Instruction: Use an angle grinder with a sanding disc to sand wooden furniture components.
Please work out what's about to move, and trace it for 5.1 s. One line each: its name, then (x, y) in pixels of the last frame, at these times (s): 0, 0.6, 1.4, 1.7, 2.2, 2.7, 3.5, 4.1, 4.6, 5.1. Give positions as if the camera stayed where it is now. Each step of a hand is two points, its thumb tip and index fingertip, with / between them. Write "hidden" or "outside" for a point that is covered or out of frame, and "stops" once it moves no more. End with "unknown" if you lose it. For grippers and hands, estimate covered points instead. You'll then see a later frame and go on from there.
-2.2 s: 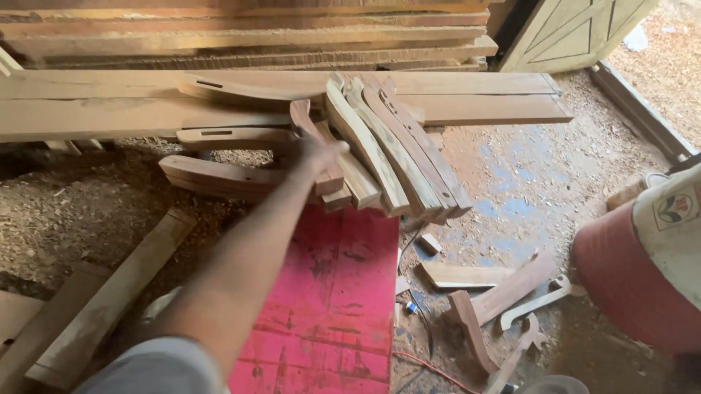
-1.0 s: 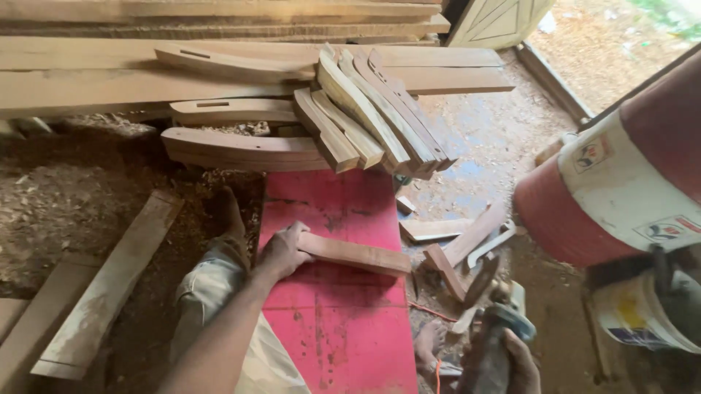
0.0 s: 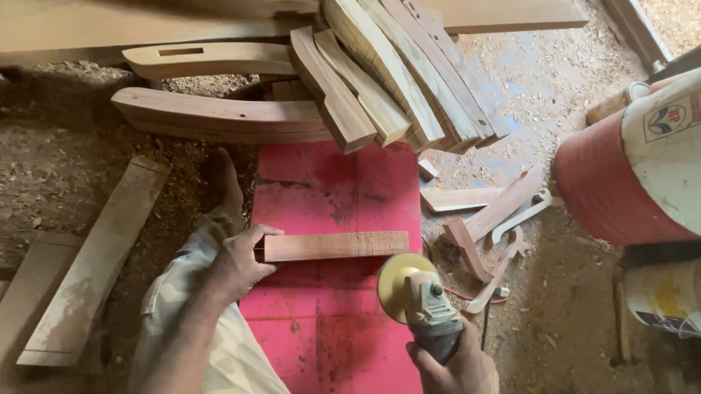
angle grinder with yellow sanding disc: (427, 309) (379, 304) (415, 294) (386, 291) (423, 281) (433, 275) (437, 287) (434, 290) (422, 293) (387, 302)
right hand: (411, 346)/(458, 312) (369, 347)/(408, 299) (399, 328)/(438, 304) (377, 329)/(412, 293) (404, 309)/(440, 290) (419, 304)/(453, 283) (423, 318)/(453, 303) (417, 321)/(450, 304) (395, 332)/(433, 304) (375, 342)/(416, 297)

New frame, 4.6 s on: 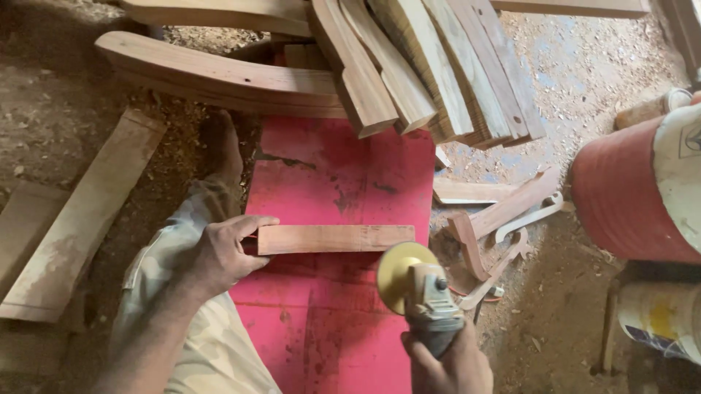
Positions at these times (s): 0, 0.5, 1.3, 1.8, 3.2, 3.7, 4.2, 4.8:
short curved reddish wooden piece: (336, 239) (332, 239) (328, 240) stops
angle grinder with yellow sanding disc: (427, 300) (389, 305) (387, 291) (402, 284) (454, 281) (387, 287) (399, 294) (454, 296)
right hand: (394, 339)/(437, 312) (372, 347)/(420, 303) (370, 335)/(418, 293) (384, 325)/(429, 298) (437, 310)/(462, 293) (370, 326)/(407, 294) (380, 330)/(417, 299) (435, 325)/(458, 314)

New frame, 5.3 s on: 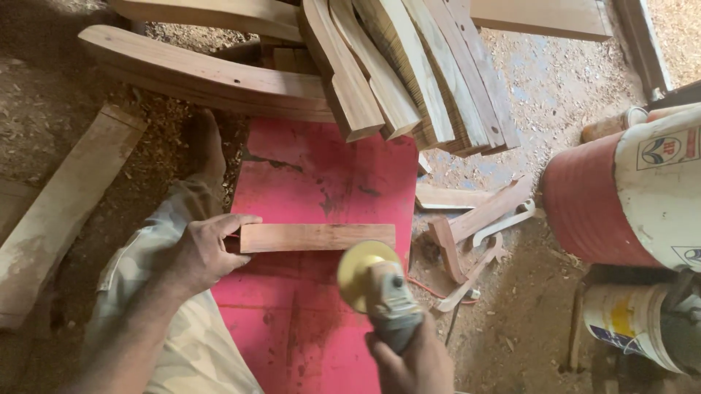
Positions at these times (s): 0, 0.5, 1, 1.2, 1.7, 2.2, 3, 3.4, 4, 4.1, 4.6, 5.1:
angle grinder with yellow sanding disc: (388, 299) (390, 294) (397, 300) (376, 294) (401, 288) (409, 280) (436, 274) (371, 285) (349, 292) (381, 292) (502, 317) (499, 327)
left hand: (250, 257)/(257, 217) (248, 256)/(254, 219) (250, 257)/(257, 220) (249, 259)/(257, 220) (254, 262)/(262, 225) (257, 261)/(263, 224) (258, 262)/(265, 222) (254, 259)/(261, 219) (250, 257)/(259, 219) (249, 259)/(258, 220) (264, 259)/(265, 206) (397, 301)/(415, 251)
right hand: (370, 334)/(411, 304) (373, 333)/(412, 301) (370, 340)/(416, 299) (358, 333)/(401, 298) (383, 327)/(424, 298) (379, 315)/(414, 289) (422, 308)/(447, 291) (358, 326)/(396, 291) (340, 334)/(377, 287) (367, 335)/(400, 306) (492, 345)/(493, 326) (487, 353)/(489, 336)

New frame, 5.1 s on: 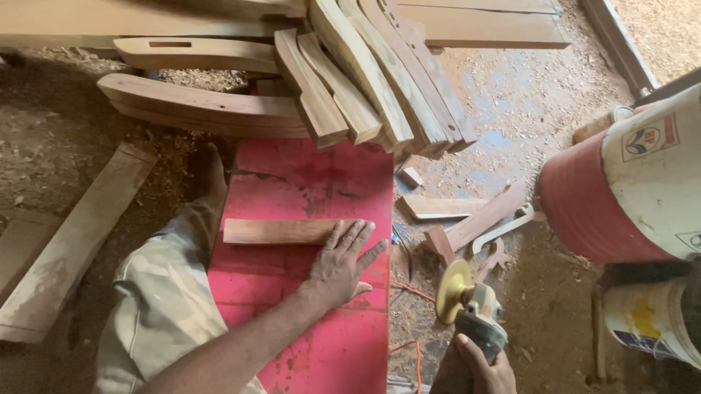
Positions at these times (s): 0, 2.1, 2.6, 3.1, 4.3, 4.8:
short curved reddish wooden piece: (294, 231) (239, 214) (228, 208) (222, 208) (226, 209) (239, 212)
angle grinder with yellow sanding disc: (476, 313) hidden (320, 274) (302, 237) hidden hidden
left hand: (371, 290)/(383, 240) (186, 153)/(195, 158) (190, 153)/(192, 157) (185, 155)/(194, 160) (179, 156)/(191, 160) (167, 152)/(190, 162)

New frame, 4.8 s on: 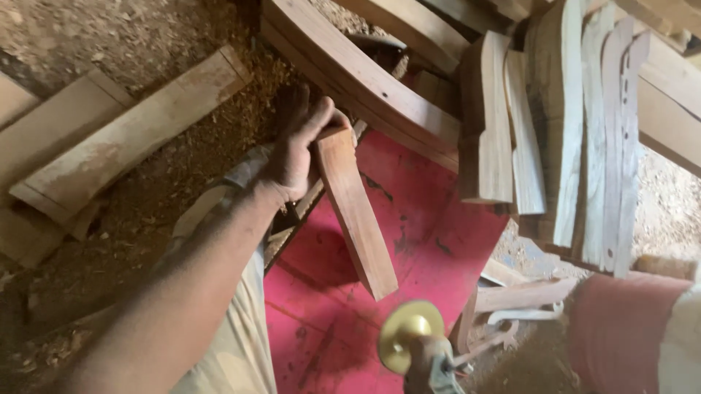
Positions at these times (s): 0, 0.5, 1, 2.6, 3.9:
short curved reddish wooden piece: (356, 213) (347, 204) (337, 184) (349, 211) (346, 205)
angle grinder with yellow sanding disc: hidden (403, 303) (385, 266) (410, 332) (407, 348)
left hand: (327, 109)/(339, 130) (334, 125)/(343, 134) (333, 124)/(345, 131) (330, 122)/(337, 135) (323, 109)/(325, 114)

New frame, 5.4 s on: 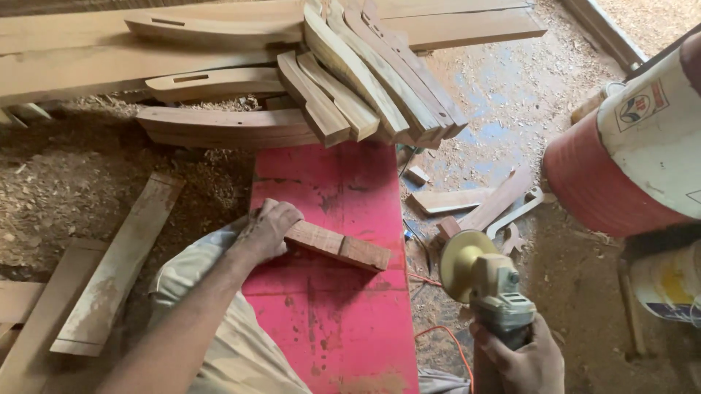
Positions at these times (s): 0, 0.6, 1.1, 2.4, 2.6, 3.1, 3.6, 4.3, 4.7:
short curved reddish wooden piece: (329, 243) (289, 211) (291, 196) (276, 184) (281, 184) (284, 186) (285, 190) (281, 191) (268, 190)
angle grinder with yellow sanding disc: (493, 293) (453, 298) (404, 291) (361, 283) (361, 277) (362, 282) (356, 271) (363, 274) (355, 270)
left hand: (281, 238)/(300, 216) (271, 217)/(272, 177) (280, 174)/(282, 155) (289, 187)/(292, 176) (292, 191)/(293, 178) (296, 194)/(297, 177) (297, 201)/(297, 182) (292, 200)/(293, 183) (279, 195)/(282, 171)
right hand: (479, 330)/(502, 306) (447, 343)/(456, 312) (395, 335)/(427, 288) (351, 326)/(383, 271) (352, 319)/(383, 266) (352, 322)/(383, 268) (347, 311)/(379, 259) (353, 314)/(384, 264) (346, 309)/(377, 261)

